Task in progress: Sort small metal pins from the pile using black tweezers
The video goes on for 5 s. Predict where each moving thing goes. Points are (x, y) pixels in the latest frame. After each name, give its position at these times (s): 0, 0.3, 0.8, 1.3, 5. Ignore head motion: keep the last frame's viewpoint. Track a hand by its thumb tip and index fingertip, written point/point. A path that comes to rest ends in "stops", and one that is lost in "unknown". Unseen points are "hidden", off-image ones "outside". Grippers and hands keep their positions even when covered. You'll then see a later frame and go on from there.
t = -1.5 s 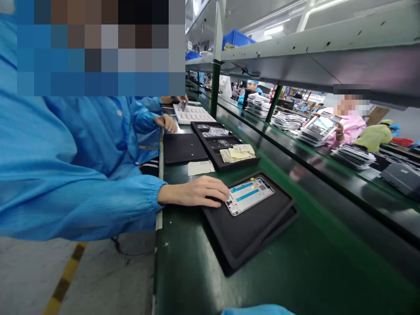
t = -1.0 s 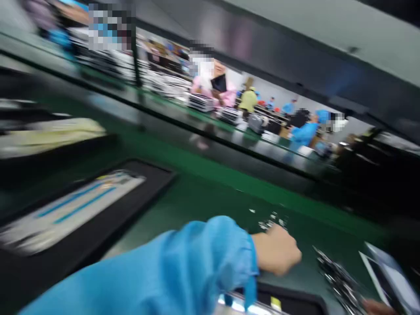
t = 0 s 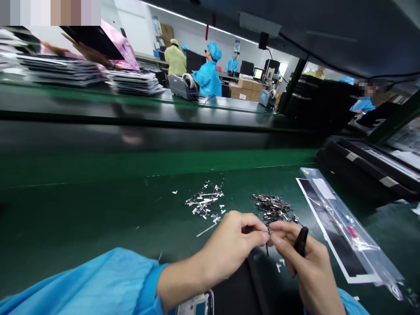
black tweezers: (299, 249) (301, 250) (306, 243) (305, 243) hidden
small dark metal pin: (268, 241) (268, 243) (275, 247) (274, 245) (266, 248)
left hand: (269, 238)/(272, 247) (264, 245)/(265, 261) (277, 263)/(278, 266) (273, 261)/(275, 260) (264, 254)/(264, 258)
right hand: (273, 236)/(269, 229) (271, 242)/(268, 246) (279, 233)/(279, 243) (280, 231)/(278, 238) unknown

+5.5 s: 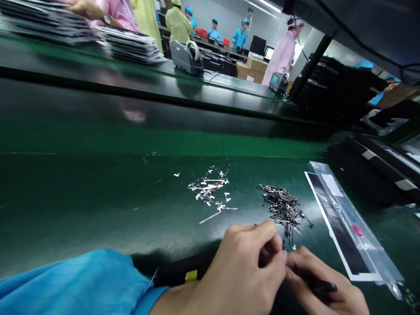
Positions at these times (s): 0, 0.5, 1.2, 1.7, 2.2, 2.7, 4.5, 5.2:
black tweezers: hidden hidden (347, 309) hidden hidden outside outside outside
small dark metal pin: (284, 249) (289, 253) (294, 269) outside outside outside (382, 278) (356, 263)
left hand: (276, 252)/(278, 267) (276, 259)/(280, 282) (294, 276)/(293, 300) unknown

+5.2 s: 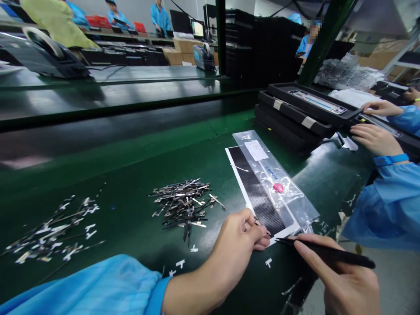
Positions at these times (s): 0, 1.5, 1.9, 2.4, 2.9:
black tweezers: (326, 252) (326, 250) (327, 250) (333, 264) (330, 265)
left hand: (268, 226)/(262, 232) (269, 240)/(273, 251) (260, 249)/(280, 253) (264, 228)/(256, 233) (269, 228)/(256, 233)
right hand: (300, 246)/(297, 241) (301, 242)/(299, 242) (302, 243)/(299, 243) (306, 250)/(308, 247) (301, 248)/(304, 246)

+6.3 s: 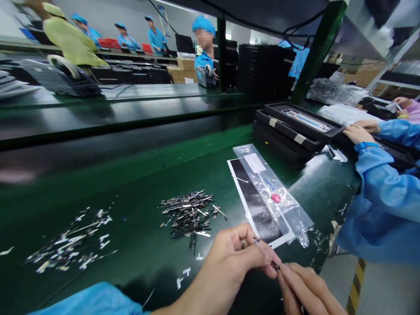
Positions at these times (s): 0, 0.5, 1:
small dark metal pin: (266, 253) outside hidden
left hand: (273, 254)/(265, 258) outside unknown

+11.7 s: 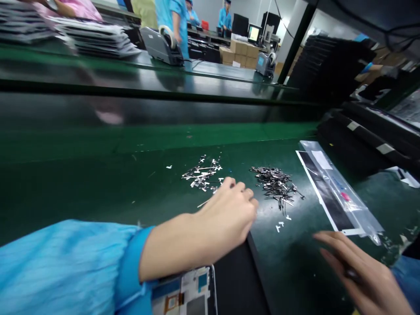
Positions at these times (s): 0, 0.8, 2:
black tweezers: hidden (312, 202) (319, 194)
left hand: (251, 216)/(242, 220) (272, 214)/(266, 220) (270, 210)/(268, 219)

